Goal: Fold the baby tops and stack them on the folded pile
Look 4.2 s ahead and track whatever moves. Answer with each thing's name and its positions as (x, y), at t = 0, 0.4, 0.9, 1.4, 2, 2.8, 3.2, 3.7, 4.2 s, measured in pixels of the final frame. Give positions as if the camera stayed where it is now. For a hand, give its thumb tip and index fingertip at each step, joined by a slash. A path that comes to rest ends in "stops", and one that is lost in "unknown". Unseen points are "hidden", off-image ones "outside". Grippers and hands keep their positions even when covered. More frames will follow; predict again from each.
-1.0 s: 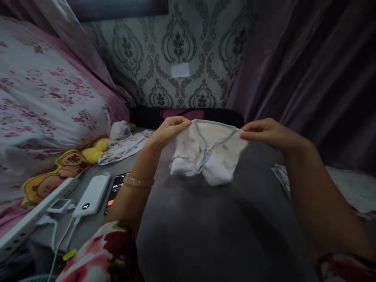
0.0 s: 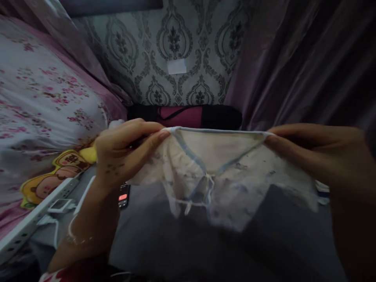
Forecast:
white baby top with blue trim: (214, 176) (206, 203) (205, 188) (207, 175) (206, 175) (204, 171) stops
left hand: (168, 135)/(167, 134) (185, 154)/(184, 159) (190, 155)/(187, 158) (194, 147)/(191, 149) (195, 147)/(192, 148) (222, 158)/(224, 157) (222, 159)/(223, 154) (228, 161)/(225, 154) (224, 161)/(224, 155)
right hand: (268, 139)/(264, 134) (225, 158)/(224, 163) (217, 158)/(218, 161) (217, 150)/(219, 152) (213, 149)/(213, 149) (246, 172)/(252, 175) (245, 174)/(249, 175) (258, 157)/(257, 156) (259, 161)/(260, 161)

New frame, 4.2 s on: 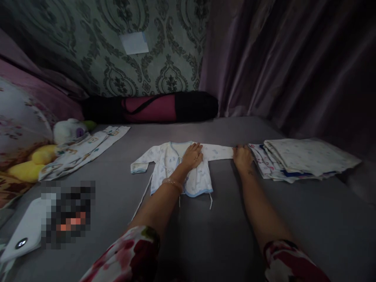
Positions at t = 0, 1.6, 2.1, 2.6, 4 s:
left hand: (201, 153)/(202, 146) (196, 149)/(193, 142) (137, 163)/(135, 160) (137, 159)/(138, 159) (125, 154)/(126, 154)
right hand: (236, 149)/(237, 148) (224, 150)/(232, 147) (181, 144)/(182, 142) (160, 151)/(164, 144) (158, 154)/(160, 146)

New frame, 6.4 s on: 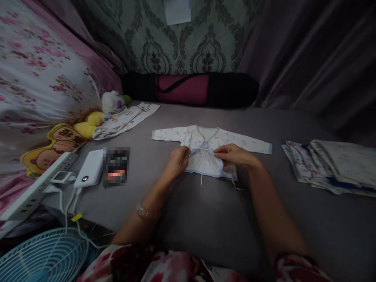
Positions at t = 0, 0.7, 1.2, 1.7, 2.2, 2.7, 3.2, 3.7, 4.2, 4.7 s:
left hand: (190, 152)/(191, 155) (206, 166)/(206, 163) (189, 173)/(189, 167) (179, 168)/(181, 161) (174, 168)/(179, 166) (180, 165)/(181, 167) (205, 137)/(206, 139) (207, 137)/(201, 140) (205, 139)/(204, 140) (206, 134)/(207, 140)
right hand: (214, 155)/(211, 157) (207, 150)/(204, 147) (217, 153)/(212, 153) (228, 172)/(232, 180) (237, 175)/(240, 182) (232, 163)/(236, 168) (212, 135)/(209, 140) (208, 138)/(213, 141) (212, 139)/(212, 142) (213, 134)/(211, 138)

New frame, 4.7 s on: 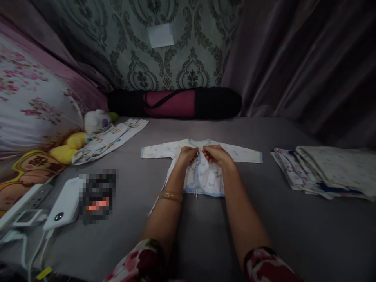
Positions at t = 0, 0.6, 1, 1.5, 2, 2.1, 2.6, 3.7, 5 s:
left hand: (197, 148)/(198, 154) (198, 155)/(195, 158) (196, 157)/(195, 157) (197, 158)/(192, 162) (192, 166)/(193, 164) (190, 166)/(192, 162) (202, 163)/(211, 153) (207, 185)/(205, 170) (169, 177)/(168, 178)
right hand: (203, 148)/(202, 151) (208, 148)/(204, 148) (205, 149)/(209, 143) (195, 182)/(197, 176) (196, 189)/(192, 183) (195, 190)/(193, 188) (207, 156)/(208, 147) (216, 187)/(214, 172) (173, 177)/(172, 165)

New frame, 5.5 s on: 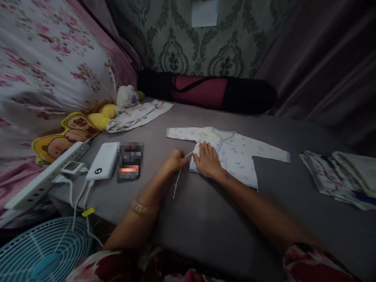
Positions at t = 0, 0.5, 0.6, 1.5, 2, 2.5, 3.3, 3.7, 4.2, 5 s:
left hand: (187, 158)/(185, 161) (173, 146)/(171, 149) (180, 141)/(178, 144) (221, 153)/(218, 153) (218, 153)/(216, 150) (232, 153)/(225, 143) (216, 136)/(215, 131) (211, 128)/(213, 128) (239, 144)/(237, 138) (241, 149)/(236, 138)
right hand: (194, 155)/(201, 145) (185, 196)/(189, 176) (189, 205)/(189, 183) (226, 179)/(223, 177) (228, 177)/(226, 181) (235, 156)/(234, 147) (216, 149)/(217, 141) (216, 149)/(217, 141) (240, 145)/(240, 137) (282, 149)/(278, 148)

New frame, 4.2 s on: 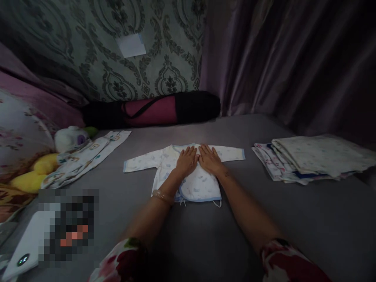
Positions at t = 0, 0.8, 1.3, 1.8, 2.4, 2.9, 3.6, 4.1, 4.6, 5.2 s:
left hand: (198, 155)/(197, 149) (201, 159)/(196, 149) (205, 157)/(204, 149) (208, 158)/(205, 149) (211, 162)/(207, 147) (211, 163)/(207, 149) (180, 148)/(183, 153) (182, 152)/(183, 151) (179, 151)/(178, 145) (177, 154)/(176, 144)
right hand: (200, 155)/(199, 147) (236, 147)/(234, 146) (244, 151)/(240, 150) (241, 149)/(241, 149) (233, 134)/(236, 131) (212, 134)/(214, 131) (194, 145)/(194, 140) (222, 131)/(216, 130) (200, 150)/(198, 144) (197, 155)/(200, 146)

